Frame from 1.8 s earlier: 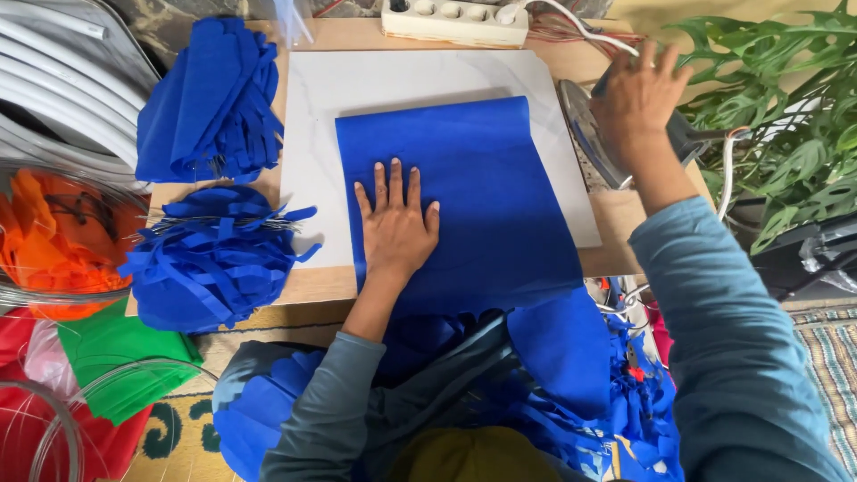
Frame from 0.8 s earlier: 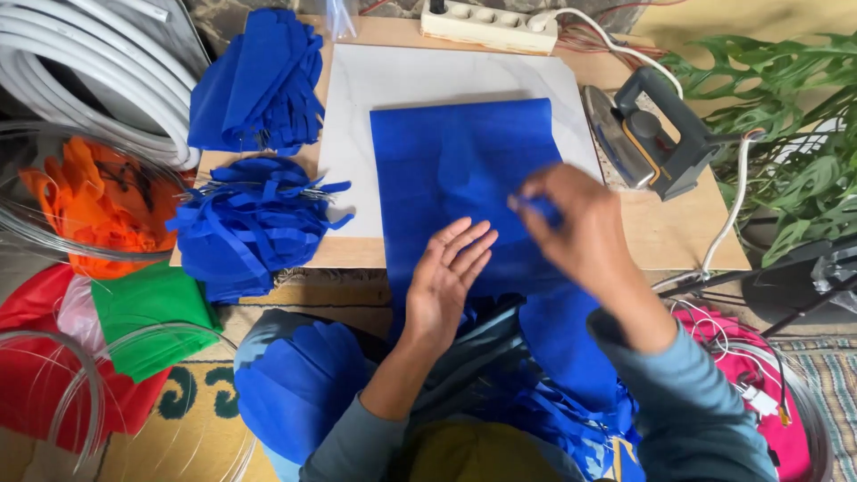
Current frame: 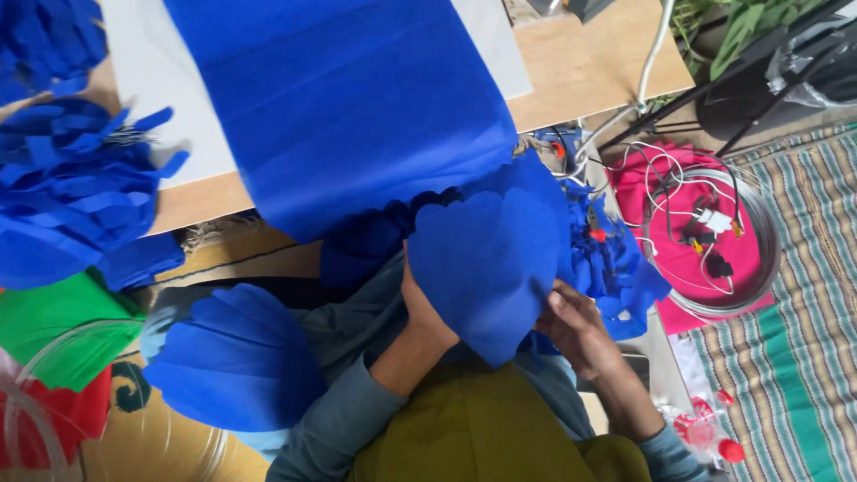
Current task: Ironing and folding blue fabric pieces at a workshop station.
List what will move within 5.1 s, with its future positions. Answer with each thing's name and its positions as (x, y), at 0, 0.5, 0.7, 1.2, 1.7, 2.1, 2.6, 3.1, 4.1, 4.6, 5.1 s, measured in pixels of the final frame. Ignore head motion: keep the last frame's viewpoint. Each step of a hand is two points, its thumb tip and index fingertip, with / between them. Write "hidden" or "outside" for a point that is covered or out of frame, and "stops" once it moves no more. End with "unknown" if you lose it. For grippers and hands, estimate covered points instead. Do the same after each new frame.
grey electric iron: (569, 7) (569, 7) (569, 7) (569, 7) (569, 7) (569, 7) (569, 7) (569, 7) outside outside outside
blue scalloped fabric petal: (485, 272) (547, 253) (539, 213) (517, 216) (531, 214) stops
blue scalloped fabric petal: (238, 359) (238, 359) (238, 359) (238, 359) (238, 359) (219, 382) (381, 377) (384, 59) (376, 36) stops
large blue fabric sheet: (351, 87) (351, 87) (351, 87) (351, 87) (351, 87) (351, 87) (351, 87) (351, 87) (351, 87) (351, 87) (372, 61)
left hand: (411, 246)/(456, 233) (512, 235)/(500, 208) (497, 212)/(477, 189) (477, 218)/(459, 192) (179, 374)/(135, 348) (143, 400)/(131, 391) (264, 439)/(256, 438) outside outside (357, 34)/outside outside
right hand: (554, 295)/(534, 281) (600, 263)/(611, 240) (585, 230)/(598, 206) (556, 235)/(587, 203) (560, 229)/(583, 199) (555, 247)/(578, 215) (420, 388)/(390, 294) (474, 48)/(490, 5) outside outside outside

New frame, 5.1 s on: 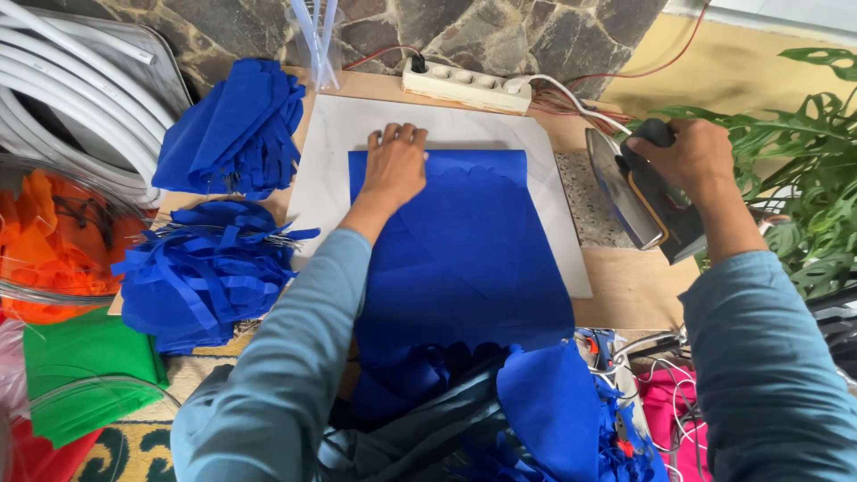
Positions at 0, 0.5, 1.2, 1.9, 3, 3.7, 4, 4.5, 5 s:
grey electric iron: (645, 190) (725, 207) (486, 202) (445, 210) (462, 242) (517, 270) (505, 219) (456, 211) (479, 214)
left hand: (417, 158)/(420, 134) (414, 142)/(406, 117) (409, 221)/(400, 197) (399, 224)/(386, 206) (381, 221)/(386, 185) (401, 220)/(393, 189) (406, 227)/(390, 196) (405, 227)/(390, 195) (403, 221)/(393, 199)
right hand: (636, 146)/(664, 138) (717, 156)/(763, 138) (464, 168)/(482, 146) (423, 181)/(444, 159) (445, 224)/(465, 199) (497, 251)/(522, 236) (486, 191)/(518, 181) (434, 180)/(466, 164) (455, 186)/(488, 169)

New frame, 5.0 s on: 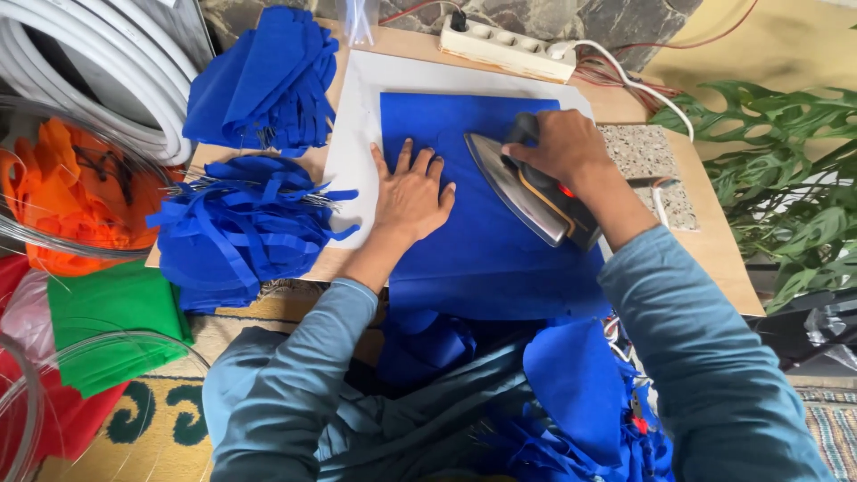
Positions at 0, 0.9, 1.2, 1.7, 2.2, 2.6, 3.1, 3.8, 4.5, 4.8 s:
grey electric iron: (532, 185) (554, 174) (566, 179) (584, 186) (577, 180) (515, 182) (519, 184) (565, 223) (530, 226) (530, 229)
left hand: (449, 187)/(438, 163) (496, 180)/(470, 148) (494, 180)/(469, 149) (496, 181)/(470, 150) (455, 165)/(451, 135) (451, 169)/(449, 145) (458, 172)/(450, 154) (452, 173)/(455, 155) (426, 176)/(431, 141) (426, 172)/(432, 141)
right hand: (507, 153)/(542, 138) (533, 136)/(572, 129) (545, 141)/(588, 137) (562, 149)/(604, 146) (558, 139)/(592, 135) (495, 145)/(529, 135) (500, 144)/(536, 137) (536, 186)/(565, 175) (503, 201)/(532, 187) (511, 209)/(536, 193)

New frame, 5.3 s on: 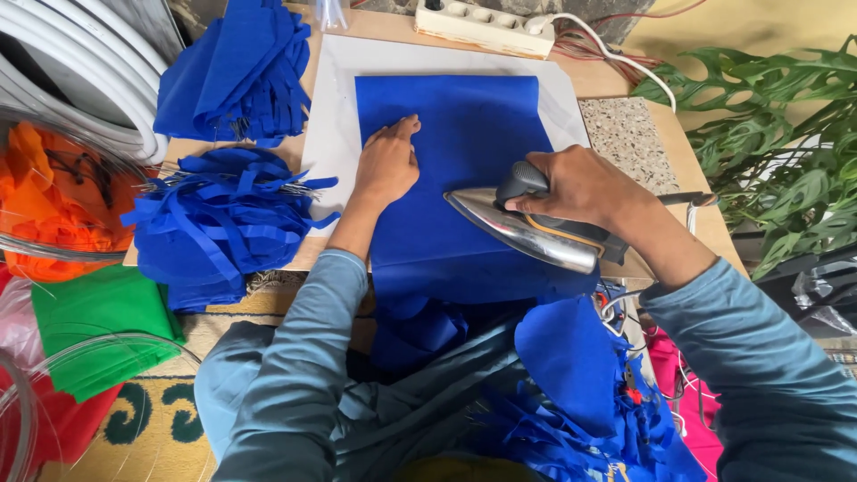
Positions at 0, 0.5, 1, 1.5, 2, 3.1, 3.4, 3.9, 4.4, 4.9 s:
grey electric iron: (536, 221) (627, 214) (703, 228) (724, 227) (692, 222) (476, 178) (486, 174) (499, 168) (508, 167) (511, 159)
blue scalloped fabric petal: (458, 174) (451, 168) (466, 140) (453, 141) (490, 174) (450, 175) stops
left hand: (405, 151)/(413, 120) (422, 131)/(394, 118) (420, 91)/(418, 77) (511, 99)/(507, 95) (517, 200)/(493, 193) (434, 199)/(416, 169) (438, 203)/(413, 172) unknown
right hand: (513, 209)/(534, 193) (614, 190)/(634, 172) (692, 199)/(717, 171) (714, 198)/(745, 178) (682, 187)/(723, 172) (454, 152)/(478, 131) (467, 142)/(494, 123) (481, 134)/(511, 120) (487, 136)/(521, 120) (489, 126)/(524, 112)

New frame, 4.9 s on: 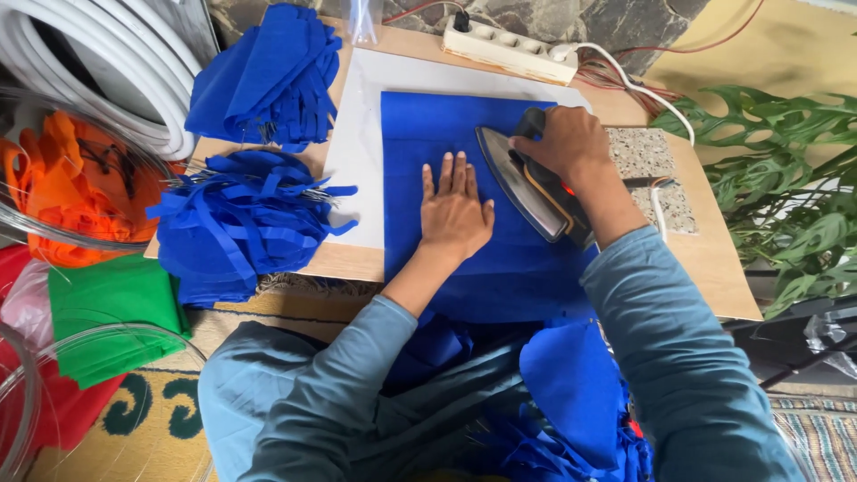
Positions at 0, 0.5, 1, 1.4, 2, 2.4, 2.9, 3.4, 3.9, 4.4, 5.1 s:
grey electric iron: (536, 179) (544, 182) (548, 178) (561, 179) (604, 180) (507, 191) (528, 198) (492, 218) (516, 234) (575, 210) (561, 184)
left hand: (490, 201)/(467, 168) (488, 203)/(465, 169) (485, 201)/(462, 170) (484, 201)/(462, 170) (473, 196)/(469, 170) (447, 221)/(441, 197) (444, 225)/(436, 200) (419, 230)/(419, 211) (409, 231)/(417, 204) (458, 210)/(457, 180) (482, 208)/(462, 174)
right hand: (517, 144)/(553, 134) (519, 146)/(556, 138) (524, 144)/(563, 137) (534, 144)/(578, 138) (580, 144)/(619, 139) (487, 158)/(518, 142) (507, 164)/(534, 154) (475, 190)/(498, 172) (499, 214)/(525, 196) (555, 178)/(588, 169) (548, 146)/(581, 143)

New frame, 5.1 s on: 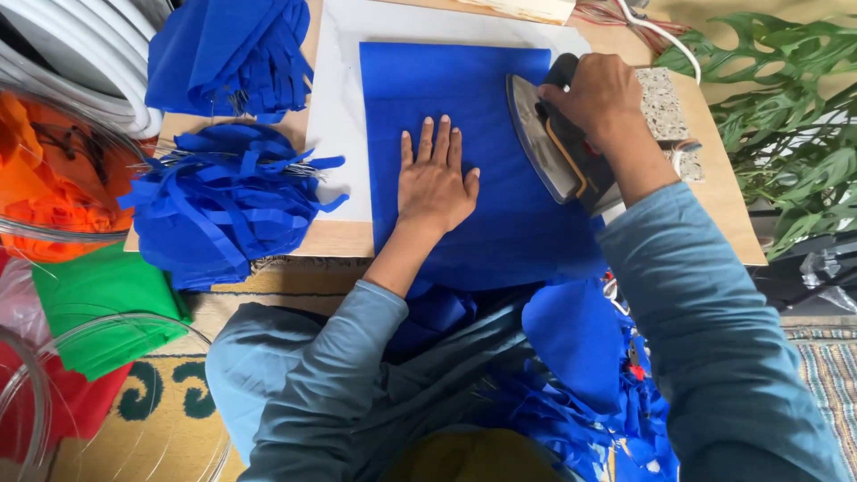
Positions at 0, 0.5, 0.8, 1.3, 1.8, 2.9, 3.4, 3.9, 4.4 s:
grey electric iron: (562, 137) (606, 172) (682, 152) (656, 120) (707, 106) stops
blue scalloped fabric petal: (466, 147) (466, 147) (466, 147) (481, 142) (507, 129) (613, 301) (584, 340) (580, 344) (616, 350)
stack of blue fabric petals: (573, 345) (573, 345) (573, 345) (573, 345) (573, 345) (573, 345) (573, 345) (583, 351) (616, 356)
left hand: (475, 170)/(450, 132) (477, 170)/(453, 130) (470, 168)/(451, 131) (458, 146)/(438, 134) (496, 101)/(500, 41) (558, 308)/(569, 299) (555, 337)/(539, 326) (565, 318)/(532, 302) (608, 345)/(596, 351)
right hand: (547, 92)/(585, 86) (586, 126)/(620, 124) (673, 105)/(719, 103) (652, 77)/(685, 77) (646, 115)/(686, 94) (643, 333)/(644, 310) (596, 342)/(608, 340) (619, 352)/(629, 346) (641, 356)/(644, 334)

